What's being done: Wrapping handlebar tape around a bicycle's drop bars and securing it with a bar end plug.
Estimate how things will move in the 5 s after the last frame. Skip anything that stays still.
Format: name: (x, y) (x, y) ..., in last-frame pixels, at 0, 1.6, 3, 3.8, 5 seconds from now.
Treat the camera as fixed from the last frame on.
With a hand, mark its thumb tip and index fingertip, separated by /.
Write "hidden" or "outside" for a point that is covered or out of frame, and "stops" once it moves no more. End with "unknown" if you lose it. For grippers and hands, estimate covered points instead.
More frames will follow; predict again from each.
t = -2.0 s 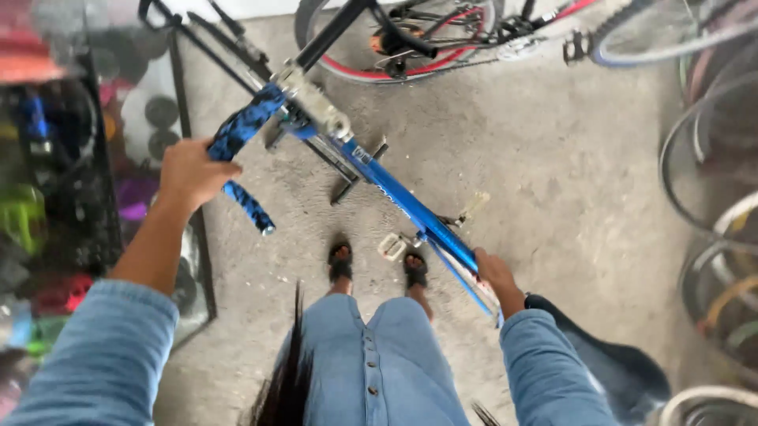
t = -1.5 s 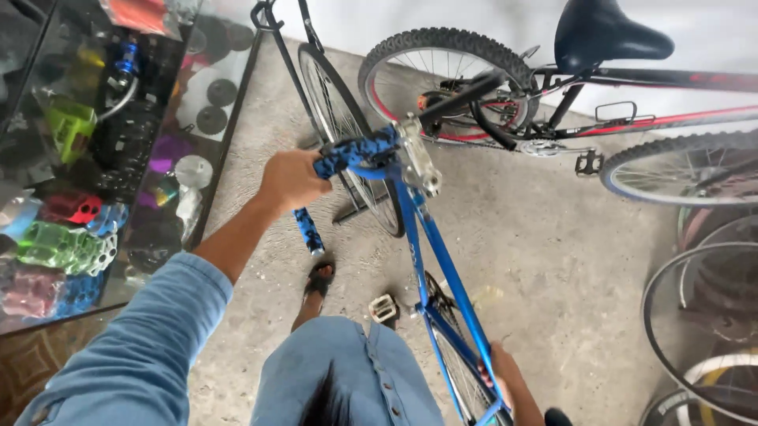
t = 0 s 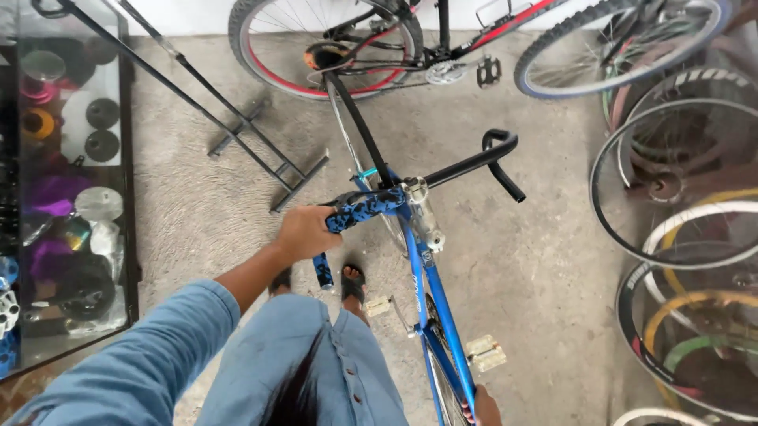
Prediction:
blue drop-bar bicycle: (431, 284) (422, 276) (416, 272) (419, 277) (411, 275)
left hand: (336, 238)/(329, 236) (304, 223)/(298, 185) (303, 198)/(291, 203) (309, 195)/(294, 198) (297, 211)/(291, 220)
right hand: (478, 385)/(464, 403) (515, 324)/(505, 328) (491, 190)/(501, 183) (491, 203)/(501, 194) (485, 186)/(492, 171)

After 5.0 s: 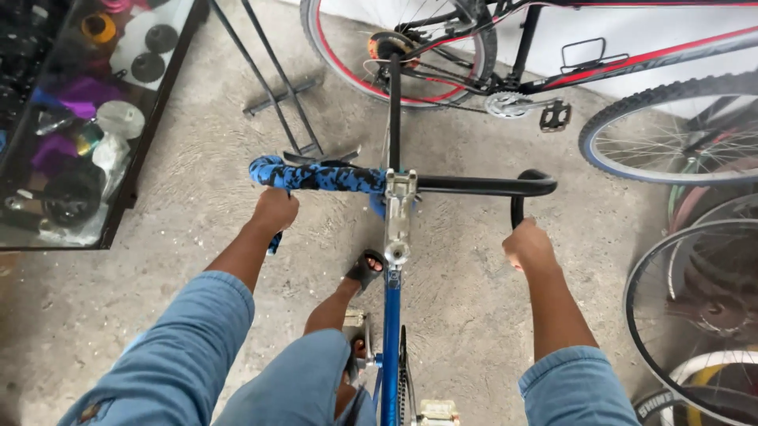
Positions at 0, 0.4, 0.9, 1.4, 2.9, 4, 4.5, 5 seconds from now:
blue drop-bar bicycle: (392, 317) (382, 321) (396, 311) (394, 310) (391, 317) (408, 326) (411, 329) (394, 311)
left hand: (292, 197)/(284, 206) (285, 210)/(276, 219) (296, 187)/(290, 197) (294, 191)/(289, 201) (294, 202)/(288, 214) (299, 202)/(288, 180) (266, 81)/(263, 82) (383, 73)/(388, 105)
right hand: (514, 244)/(529, 230) (507, 241)/(522, 224) (512, 241)/(528, 229) (513, 233)/(529, 220) (510, 234)/(526, 231) (527, 238)/(541, 225) (526, 242)/(545, 221) (491, 206)/(507, 219)

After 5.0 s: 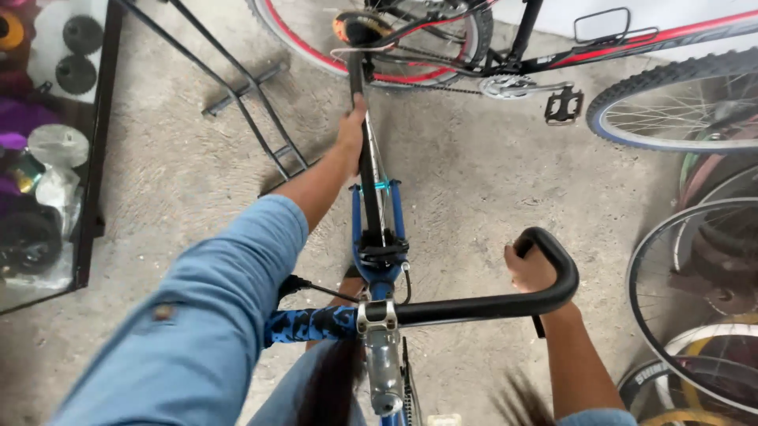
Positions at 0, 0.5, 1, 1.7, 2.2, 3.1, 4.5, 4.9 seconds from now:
blue drop-bar bicycle: (386, 396) (388, 413) (392, 420) (412, 416) (410, 383) (410, 388) (422, 422) outside
left hand: (349, 99)/(362, 125) (370, 92)/(349, 104) (238, 346)/(253, 276) (274, 308)/(262, 271) (284, 295)/(259, 271) (281, 309)/(263, 285) (325, 301)/(320, 273) (310, 344)/(296, 320)
right hand: (489, 253)/(509, 273) (506, 264)/(524, 284) (509, 284)/(534, 280) (532, 295)/(547, 267) (531, 301)/(551, 267) (529, 291)/(550, 259) (521, 278)/(533, 261) (446, 392)/(506, 354)

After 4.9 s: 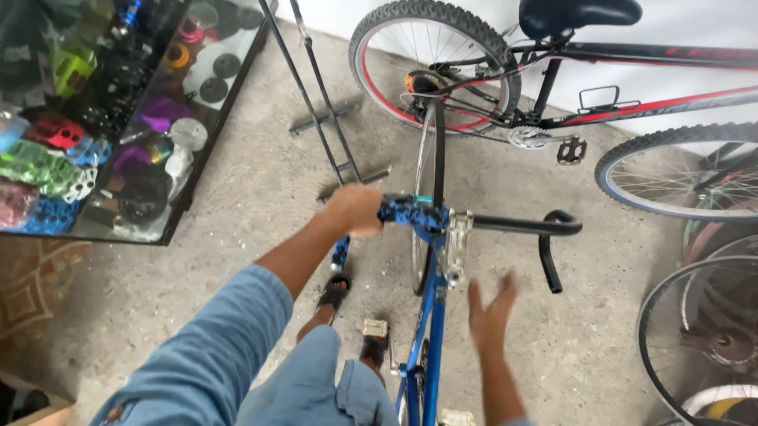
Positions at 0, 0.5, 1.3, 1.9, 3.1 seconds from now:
blue drop-bar bicycle: (435, 325) (425, 335) (375, 306) (376, 268) (353, 176)
left hand: (381, 231)/(370, 221) (343, 259)/(328, 249) (209, 223)/(182, 215) (198, 171)/(156, 151) (211, 76)/(200, 77)

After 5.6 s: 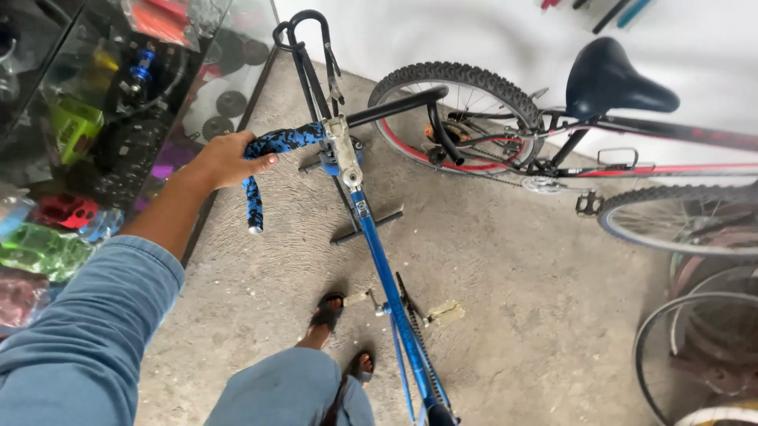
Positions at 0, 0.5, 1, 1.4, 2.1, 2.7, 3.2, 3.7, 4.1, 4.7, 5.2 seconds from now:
blue drop-bar bicycle: (378, 254) (370, 256) outside stops
left hand: (281, 160)/(259, 153) (270, 145)/(252, 132) (45, 159)/(62, 163) outside outside outside outside outside outside outside outside

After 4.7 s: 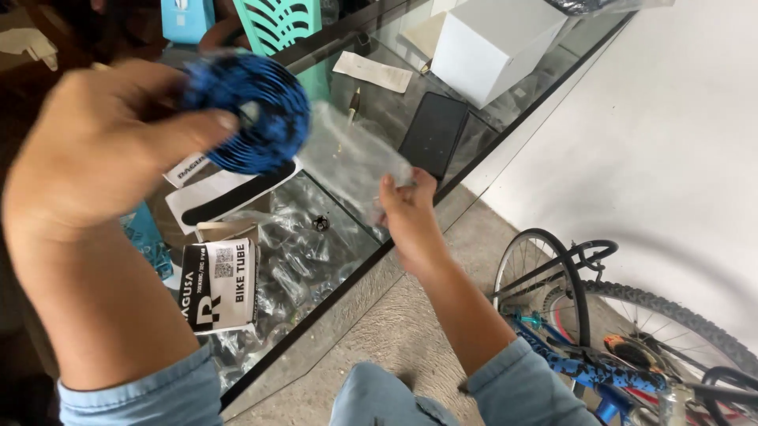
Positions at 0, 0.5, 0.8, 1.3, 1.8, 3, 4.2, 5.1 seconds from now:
roll of blue camouflage handlebar tape: (245, 114) (486, 253) (527, 323) outside outside outside outside outside
clear plastic zip bag: (353, 163) (335, 167) stops
left hand: (227, 123)/(224, 105) (454, 252)/(463, 225) (499, 320)/(506, 289) outside outside outside (733, 392)/(731, 378) outside
right hand: (385, 178)/(405, 172) (487, 275)/(492, 251) (531, 336)/(546, 317) outside outside outside outside outside

